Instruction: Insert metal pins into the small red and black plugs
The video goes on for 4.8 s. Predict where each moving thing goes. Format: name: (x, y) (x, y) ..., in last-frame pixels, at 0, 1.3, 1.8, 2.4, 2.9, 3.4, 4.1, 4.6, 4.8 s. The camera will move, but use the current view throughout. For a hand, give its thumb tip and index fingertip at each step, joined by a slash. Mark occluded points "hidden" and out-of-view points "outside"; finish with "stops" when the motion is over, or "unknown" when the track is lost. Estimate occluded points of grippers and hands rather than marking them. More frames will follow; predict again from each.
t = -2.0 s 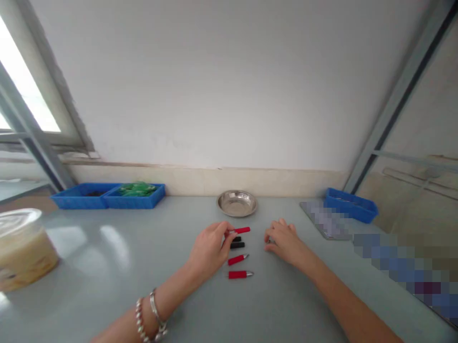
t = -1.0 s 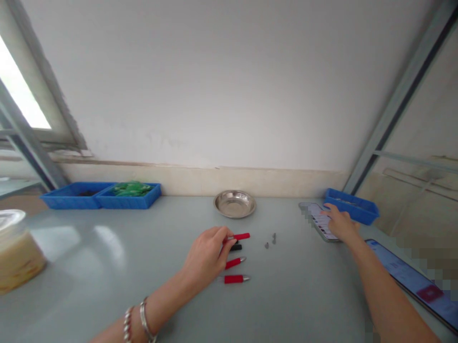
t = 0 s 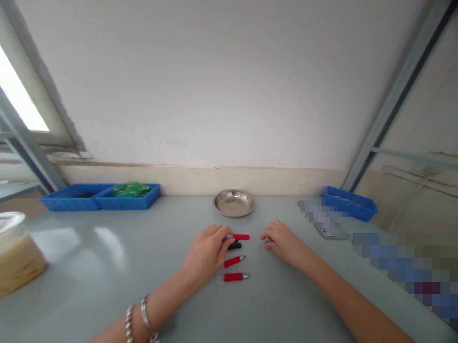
red plug with clear barrel: (241, 237) (244, 239) (245, 240) (246, 243) (246, 244) (247, 242) (235, 242) (234, 250) (234, 256)
small conical metal tip: (266, 241) (255, 237) (255, 237) hidden hidden (258, 240) (245, 240) (244, 251) (244, 253)
left hand: (231, 239)/(233, 240) (234, 243)/(234, 247) (234, 245)/(235, 248) (235, 246)/(236, 248) (235, 247)/(237, 248) (234, 247)/(237, 247) (226, 243)/(226, 245) (225, 251)/(225, 249) (226, 250)/(226, 248)
right hand: (266, 246)/(262, 243) (253, 240)/(251, 236) (252, 240)/(253, 240) (255, 241)/(262, 258) (253, 242)/(259, 250) (253, 246)/(257, 247) (327, 205)/(324, 200) (333, 217)/(326, 207) (332, 216)/(327, 205)

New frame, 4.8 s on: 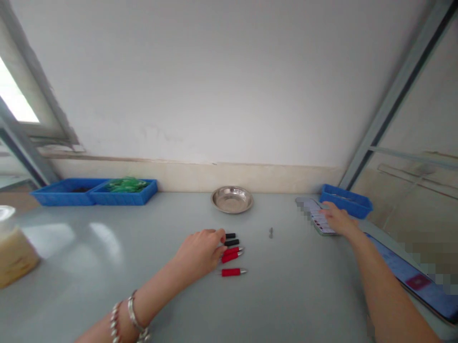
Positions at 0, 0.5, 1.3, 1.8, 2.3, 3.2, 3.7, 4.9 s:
black plug with clear barrel: (232, 243) (231, 241) (243, 239) stops
small conical metal tip: (270, 235) (271, 235) (258, 231) (252, 234) (254, 235) (254, 235) hidden (254, 239)
left hand: (223, 246)/(223, 244) (221, 243)/(220, 240) (232, 243)/(231, 244) (230, 242)/(230, 245) stops
right hand: (327, 213)/(323, 203) (271, 235)/(268, 232) (257, 231)/(258, 233) (252, 236)/(253, 235) (250, 240)/(251, 236) (249, 242)/(253, 237) (250, 237)/(254, 242) (253, 240)/(254, 243)

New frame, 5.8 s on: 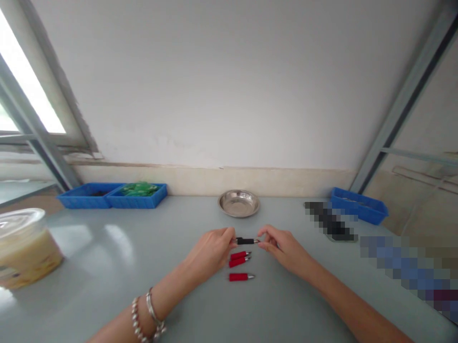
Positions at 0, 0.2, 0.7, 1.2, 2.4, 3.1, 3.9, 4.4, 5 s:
black plug with clear barrel: (245, 242) (236, 247) (237, 248) (237, 248) (237, 248) (237, 248) (237, 248) hidden hidden
black plug with clear barrel: (240, 238) (240, 238) (235, 240) (242, 235) (247, 241) (247, 241) (246, 239) (249, 245) (248, 244)
small conical metal tip: (257, 241) (246, 244) (247, 246) (247, 246) (247, 246) (247, 246) (247, 246) hidden hidden
small conical metal tip: hidden hidden (278, 234) (260, 238) (258, 241) (256, 260) (260, 264) (260, 244) (261, 244)
left hand: (233, 244)/(234, 245) (226, 247)/(225, 248) (225, 239)/(227, 233) (232, 238)/(233, 237) (237, 244)/(236, 246) (236, 244)/(236, 246) (235, 243)/(235, 244) (238, 248)/(237, 250) (236, 247)/(236, 249)
right hand: (262, 243)/(260, 239) (273, 235)/(270, 224) (279, 238)/(277, 236) (259, 242)/(260, 238) (257, 242)/(258, 244) (258, 245)/(258, 243) (260, 266)/(259, 263) (256, 247)/(258, 245) (256, 249)/(259, 245)

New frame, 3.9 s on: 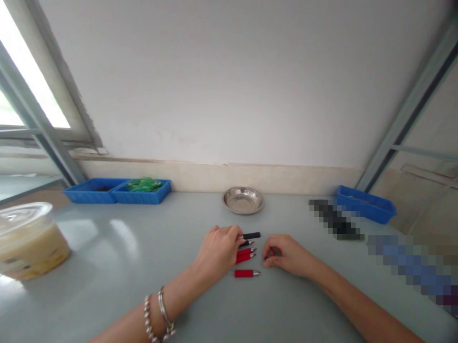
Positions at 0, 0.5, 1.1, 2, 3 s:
small conical metal tip: (266, 260) (266, 240) (268, 240) hidden (268, 238)
left hand: (241, 239)/(240, 240) (244, 243)/(243, 246) (242, 243)/(242, 245) (245, 242)/(244, 244) (244, 243)/(246, 250)
right hand: (265, 262)/(264, 259) (262, 243)/(264, 242) (262, 246)/(265, 241) (265, 237)/(267, 248) (266, 242)/(265, 240)

